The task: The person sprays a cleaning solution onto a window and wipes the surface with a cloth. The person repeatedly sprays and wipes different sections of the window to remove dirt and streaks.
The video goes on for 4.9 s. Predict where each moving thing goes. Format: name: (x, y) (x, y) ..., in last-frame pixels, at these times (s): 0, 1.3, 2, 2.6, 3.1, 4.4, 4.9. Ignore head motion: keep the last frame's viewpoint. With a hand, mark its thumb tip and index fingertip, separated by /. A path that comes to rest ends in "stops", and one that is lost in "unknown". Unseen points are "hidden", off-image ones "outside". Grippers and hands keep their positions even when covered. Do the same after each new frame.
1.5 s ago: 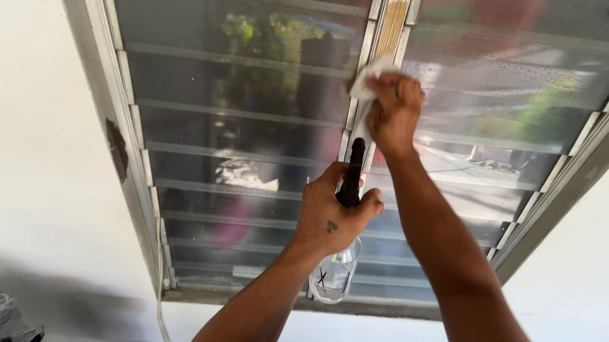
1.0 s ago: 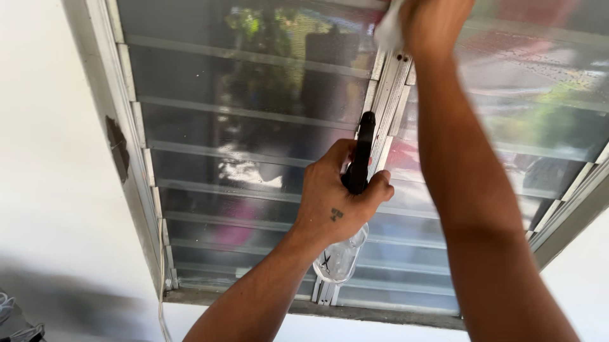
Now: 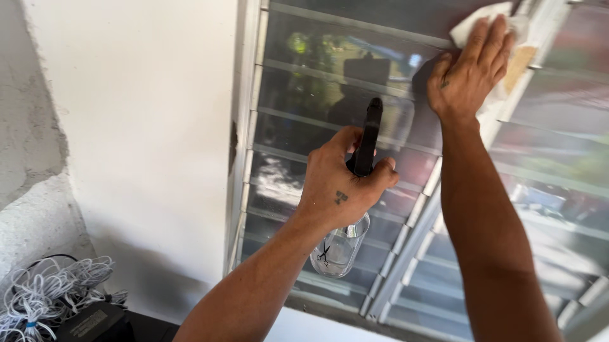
clear spray bottle with black trigger: (346, 220) (328, 230) (312, 222) (305, 248) (283, 250) (278, 268) (276, 267)
white wiping cloth: (487, 40) (493, 61) (311, 45) (448, 81) (354, 98) (358, 133) (310, 121)
left hand: (389, 161)/(375, 154) (371, 169)/(353, 151) (344, 168)/(331, 157) (344, 190)/(332, 183) (316, 193)/(305, 185) (314, 215)/(305, 209) (312, 218)/(303, 209)
right hand: (455, 62)/(482, 24) (446, 77)/(480, 45) (262, 66)/(284, 30) (406, 99)/(431, 70) (308, 111)/(339, 82) (316, 153)/(347, 126) (292, 160)/(291, 126)

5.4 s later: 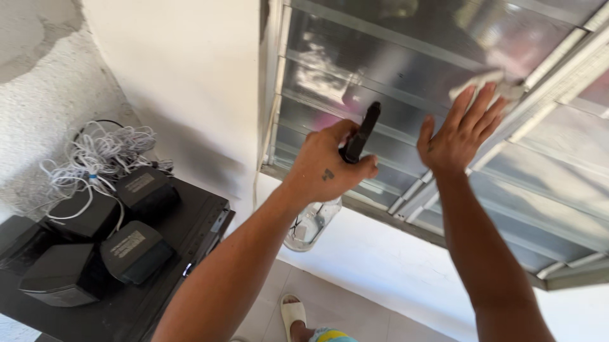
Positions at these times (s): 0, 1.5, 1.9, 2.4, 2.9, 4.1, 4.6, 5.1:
clear spray bottle with black trigger: (322, 205) (313, 215) (288, 213) (316, 223) (305, 216) (303, 234) (288, 225) (310, 238)
white wiping cloth: (487, 92) (402, 121) (288, 82) (433, 140) (338, 134) (386, 172) (288, 139) (400, 178)
left hand: (372, 159)/(362, 144) (359, 177)/(347, 165) (327, 173)/(317, 163) (357, 194)/(348, 181) (343, 184)/(336, 172) (339, 202)/(330, 192) (318, 194)/(309, 187) (345, 215)/(337, 202)
right hand: (435, 115)/(472, 85) (363, 140)/(386, 113) (275, 118)/(270, 83) (410, 167)/(412, 139) (329, 166)/(326, 140) (377, 171)/(378, 163) (283, 146)/(284, 132) (398, 182)/(395, 177)

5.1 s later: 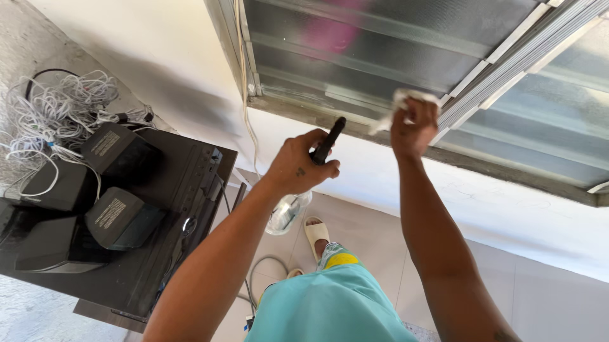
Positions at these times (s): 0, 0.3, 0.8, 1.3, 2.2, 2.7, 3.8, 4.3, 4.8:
clear spray bottle with black trigger: (296, 197) (288, 202) (245, 203) (268, 216) (385, 230) (439, 232) (533, 223) (565, 200) (570, 195)
white wiping cloth: (413, 103) (396, 122) (268, 89) (343, 110) (436, 112) (474, 89) outside outside outside
left hand: (338, 167)/(328, 149) (328, 170)/(320, 157) (275, 159)/(267, 148) (304, 176)/(298, 163) (439, 195)/(426, 176) (499, 191)/(483, 170) outside outside outside
right hand: (410, 108)/(406, 101) (394, 124)/(389, 121) (259, 97)/(253, 84) (335, 110)/(332, 105) (437, 122)/(433, 121) (484, 99)/(480, 93) outside outside outside

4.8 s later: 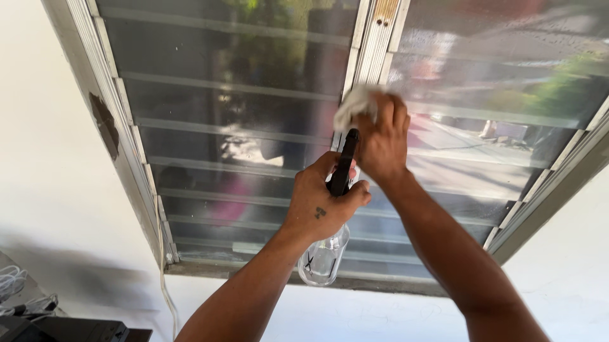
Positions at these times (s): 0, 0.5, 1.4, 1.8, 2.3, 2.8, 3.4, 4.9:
clear spray bottle with black trigger: (325, 239) (329, 214) (333, 188) (318, 230) (321, 256) (320, 266) (319, 277) (302, 303)
white wiping cloth: (356, 105) (389, 42) (377, 20) (356, 116) (359, 115) (368, 77) (372, 104) (333, 203)
left hand: (363, 184)/(355, 173) (371, 158)/(356, 146) (386, 117)/(370, 110) (368, 170)/(353, 159) (365, 203)/(352, 191) (359, 216)/(347, 205) (361, 234)/(346, 224) (338, 261)/(329, 249)
right hand: (359, 125)/(359, 119) (398, 55)/(393, 43) (390, 38)/(374, 24) (345, 129)/(348, 121) (353, 124)/(364, 123) (373, 98)/(365, 88) (384, 121)/(375, 110) (338, 211)/(330, 208)

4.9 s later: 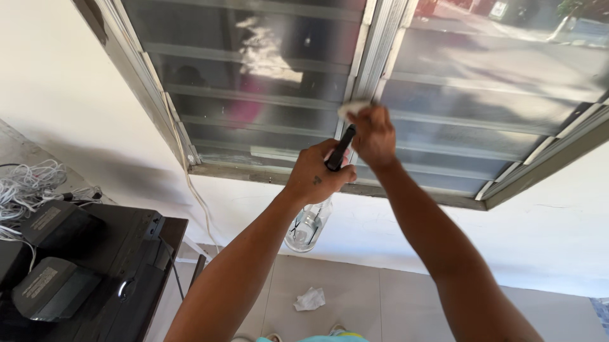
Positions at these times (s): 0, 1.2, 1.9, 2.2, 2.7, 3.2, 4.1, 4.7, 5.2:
clear spray bottle with black trigger: (312, 212) (368, 202) (391, 192) (381, 188) (374, 168) (398, 129) (429, 67) (427, 69) (383, 128)
white wiping cloth: (354, 110) outside outside outside outside outside outside outside outside
left hand: (354, 173)/(345, 159) (411, 155)/(398, 137) (440, 133)/(424, 121) (435, 121)/(420, 109) (441, 81)/(430, 61) (481, 31)/(454, 19) outside outside (442, 37)/(425, 35)
right hand: (359, 120)/(350, 116) outside outside (440, 15)/outside outside outside outside outside outside

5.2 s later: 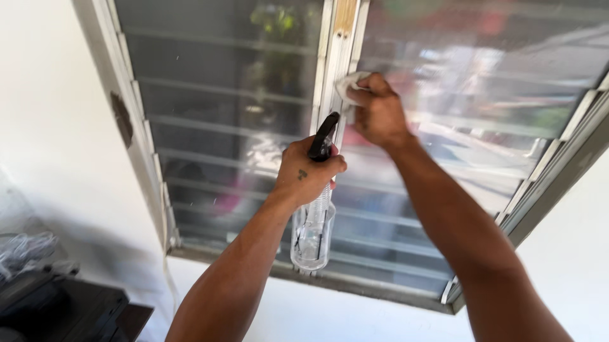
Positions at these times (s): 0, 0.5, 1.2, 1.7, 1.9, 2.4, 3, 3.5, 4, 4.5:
clear spray bottle with black trigger: (313, 219) (311, 251) (315, 281) (315, 286) (311, 293) (306, 305) (298, 311) (295, 314) (294, 319) (287, 338)
white wiping cloth: (352, 85) (351, 85) (343, 155) (341, 171) (345, 189) (343, 186) (330, 218) (327, 219) (324, 229) (322, 247)
left hand: (344, 162)/(337, 159) (340, 201)/(331, 189) (346, 230)/(339, 217) (345, 236)/(336, 224) (346, 246)/(338, 232) (340, 259)/(333, 246) (331, 267)/(323, 258) (328, 269)/(322, 259) (326, 276)/(319, 266) (320, 296)/(315, 281)
right hand: (365, 105)/(350, 91) (351, 102)/(342, 88) (349, 170)/(344, 157) (345, 188)/(340, 171) (349, 204)/(345, 189) (346, 206)/(342, 190) (332, 233)/(328, 218) (327, 233)/(325, 219) (328, 240)/(324, 228) (322, 256)/(318, 245)

